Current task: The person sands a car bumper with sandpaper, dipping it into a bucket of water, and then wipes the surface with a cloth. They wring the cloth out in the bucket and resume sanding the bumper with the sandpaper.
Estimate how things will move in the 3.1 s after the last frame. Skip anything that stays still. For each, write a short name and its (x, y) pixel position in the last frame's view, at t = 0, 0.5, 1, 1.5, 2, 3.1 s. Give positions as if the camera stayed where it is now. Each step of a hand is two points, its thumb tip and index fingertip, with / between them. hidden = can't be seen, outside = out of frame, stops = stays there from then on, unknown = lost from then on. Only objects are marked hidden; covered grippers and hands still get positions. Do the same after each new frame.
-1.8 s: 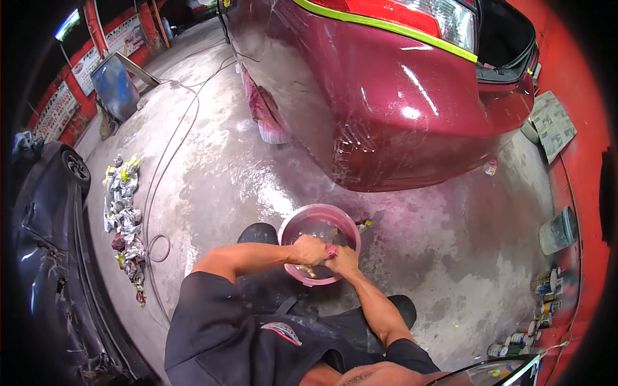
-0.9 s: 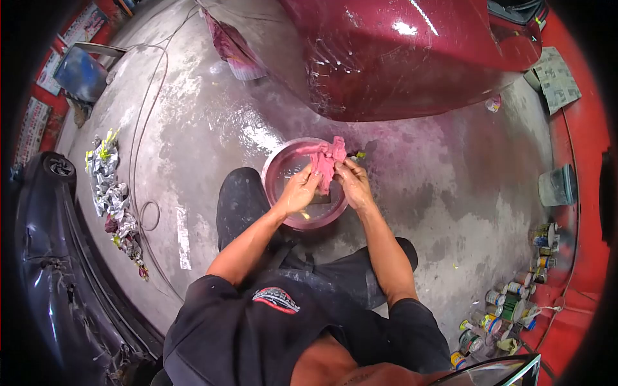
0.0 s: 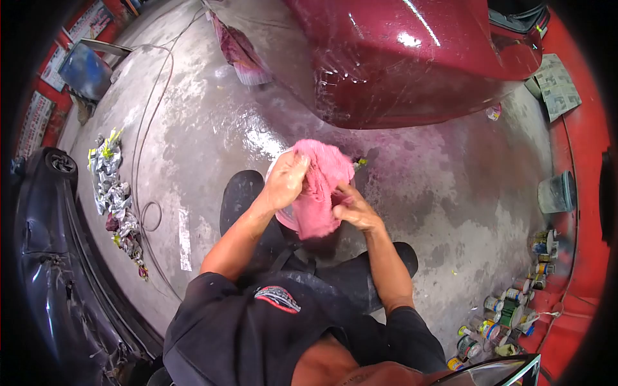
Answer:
pink cloth: (321, 185) (318, 167) (236, 135) (266, 6) outside (302, 99)
left hand: (308, 155)/(323, 152) (307, 173)/(311, 158) (220, 136)/(242, 115) outside outside (301, 86)/(291, 70)
right hand: (329, 208)/(325, 176) (340, 161)/(334, 146) (383, 83)/(389, 55) (435, 13)/outside (435, 11)/outside (437, 9)/outside

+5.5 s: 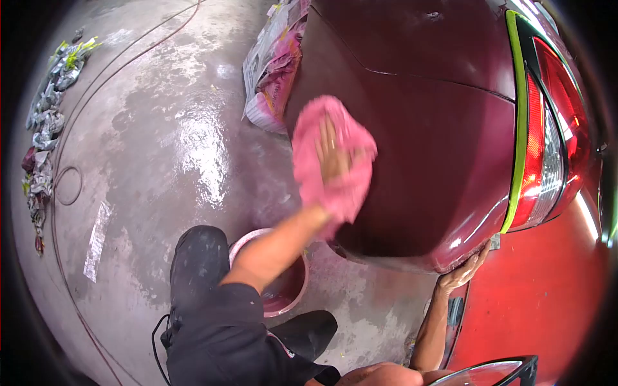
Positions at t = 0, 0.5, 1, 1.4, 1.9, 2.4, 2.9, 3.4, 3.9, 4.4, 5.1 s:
pink cloth: (332, 162) (308, 53) (376, 262) (338, 249) (237, 234) (240, 243) stops
left hand: (328, 124)/(335, 140) (305, 24)/(314, 18) (396, 284)/(404, 243) (323, 258)/(337, 245) (253, 263)/(257, 255) (267, 282)/(270, 279) (275, 281)/(271, 277) (287, 277)/(290, 266) (267, 289)/(267, 282) (265, 301)/(261, 294) (256, 301)/(258, 300)

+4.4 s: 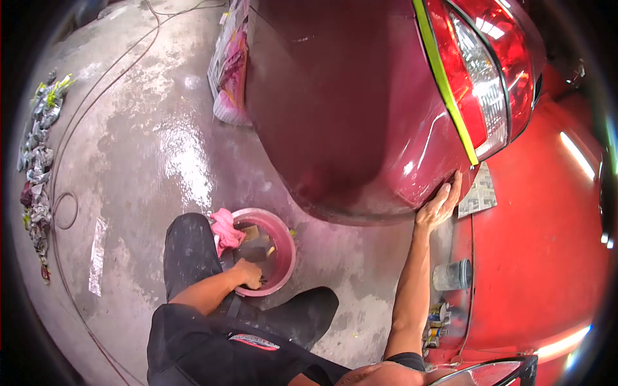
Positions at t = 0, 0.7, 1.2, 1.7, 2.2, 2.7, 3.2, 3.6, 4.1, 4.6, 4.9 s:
gray sandpaper with yellow backing: hidden hidden (270, 266) (264, 239) (257, 204) (286, 96) (305, 103) (316, 110) (277, 65) (303, 93) (275, 60)
left hand: (257, 281)/(253, 276) (249, 283)/(251, 283) (258, 272)/(261, 271) (259, 272)/(257, 270) (257, 200)/(257, 197) (311, 105)/(301, 82) (321, 113)/(312, 83) (324, 115)/(316, 85) (298, 88)/(294, 63) (312, 96)/(307, 71) (293, 62)/(281, 44)

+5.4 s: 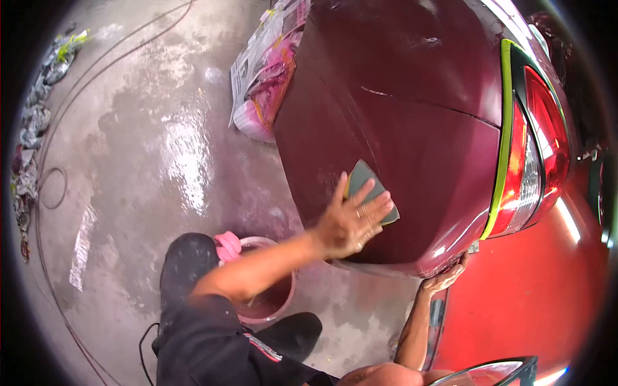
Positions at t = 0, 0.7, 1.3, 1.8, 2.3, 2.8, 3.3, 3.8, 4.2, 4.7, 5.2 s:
gray sandpaper with yellow backing: (372, 194) (321, 75) (316, 64) (320, 73) (329, 91) (375, 174) (360, 149) (322, 80) (318, 68) (312, 50) (332, 101)
left hand: (374, 227)/(387, 201) (343, 78)/(330, 60) (334, 64)/(326, 51) (339, 80)/(331, 61) (353, 102)/(344, 79) (382, 208)/(392, 178) (368, 176)/(375, 145) (340, 90)/(332, 66) (335, 75)/(328, 56) (327, 54)/(318, 40) (351, 112)/(343, 88)

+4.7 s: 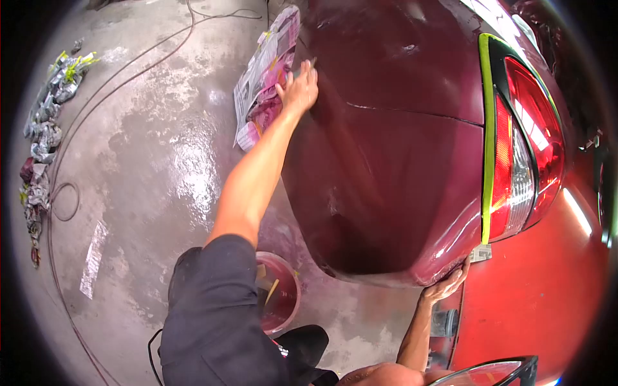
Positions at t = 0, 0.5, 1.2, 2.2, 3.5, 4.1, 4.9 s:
gray sandpaper with yellow backing: (302, 70) (321, 119) (314, 109) (355, 172) (360, 257) (418, 189) (429, 157)
left hand: (316, 73)/(308, 61) (339, 128)/(331, 105) (333, 103)/(320, 90) (378, 193)/(372, 160) (370, 272)/(377, 255) (433, 214)/(438, 180) (438, 188)/(449, 154)

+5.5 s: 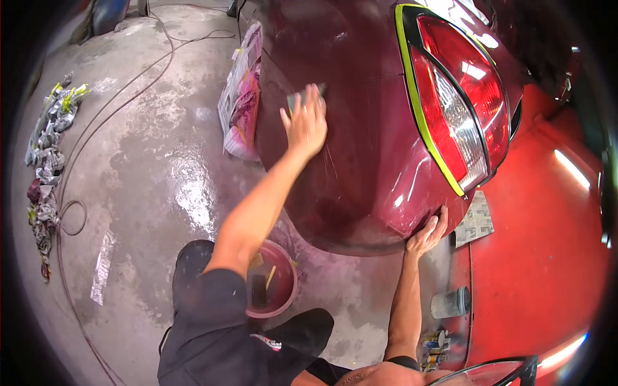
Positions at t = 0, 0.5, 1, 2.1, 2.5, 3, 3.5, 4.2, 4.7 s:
gray sandpaper with yellow backing: (305, 99) (316, 135) (350, 160) (360, 162) (356, 162) (360, 85) (364, 131) (304, 211) (329, 222)
left hand: (322, 104)/(314, 87) (338, 148)/(326, 124) (357, 183)/(365, 154) (370, 183)/(374, 153) (360, 186)/(372, 159) (376, 102)/(371, 73) (378, 159)/(379, 127) (316, 217)/(304, 201) (343, 230)/(327, 212)

